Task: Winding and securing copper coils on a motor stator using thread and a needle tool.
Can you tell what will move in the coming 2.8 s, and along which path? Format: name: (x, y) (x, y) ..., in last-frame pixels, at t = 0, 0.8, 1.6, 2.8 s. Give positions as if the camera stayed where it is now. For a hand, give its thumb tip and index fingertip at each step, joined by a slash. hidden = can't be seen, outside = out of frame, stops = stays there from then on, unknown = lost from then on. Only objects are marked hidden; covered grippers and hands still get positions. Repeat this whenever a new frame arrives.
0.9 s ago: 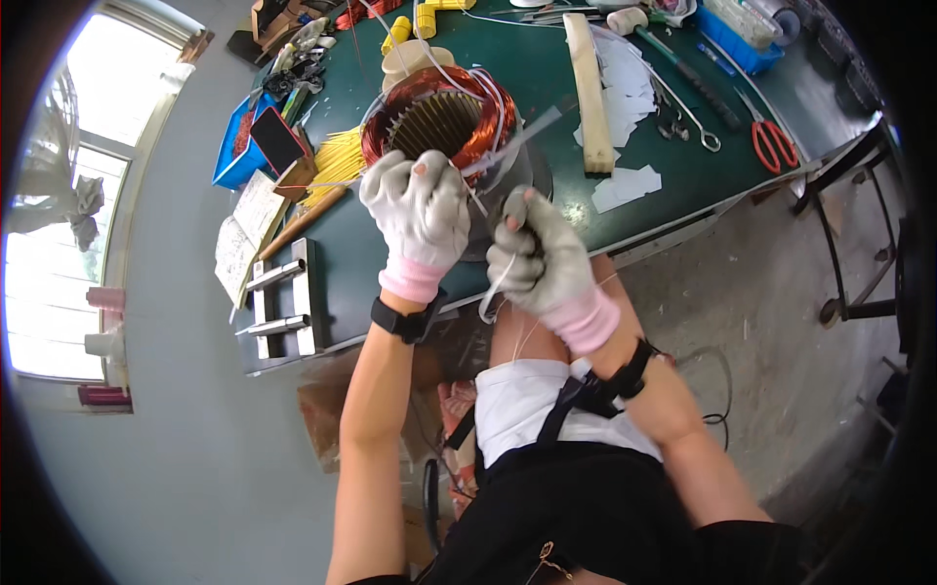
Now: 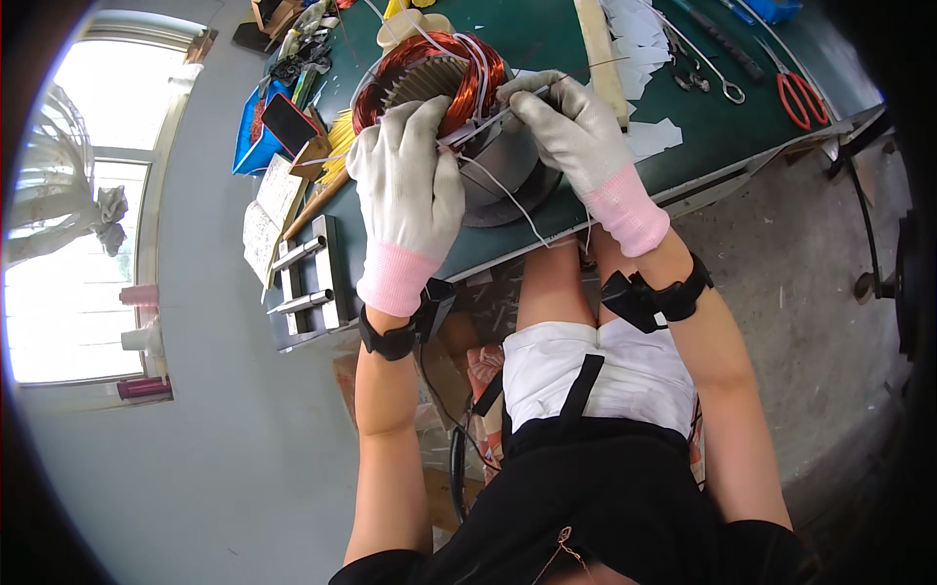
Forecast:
white binding thread: (509, 197) (509, 197) (492, 209) (490, 207)
metal needle tool: hidden (521, 172) (526, 151) (505, 155)
white-sleeved copper lead wire: (501, 114) (495, 93) stops
left hand: (441, 151)/(437, 105) (459, 133)/(441, 124) (447, 143)/(433, 119) (440, 157)/(433, 127)
right hand: (522, 103)/(507, 103) (556, 188)/(540, 152) (539, 164)/(551, 150) (522, 168)/(516, 145)

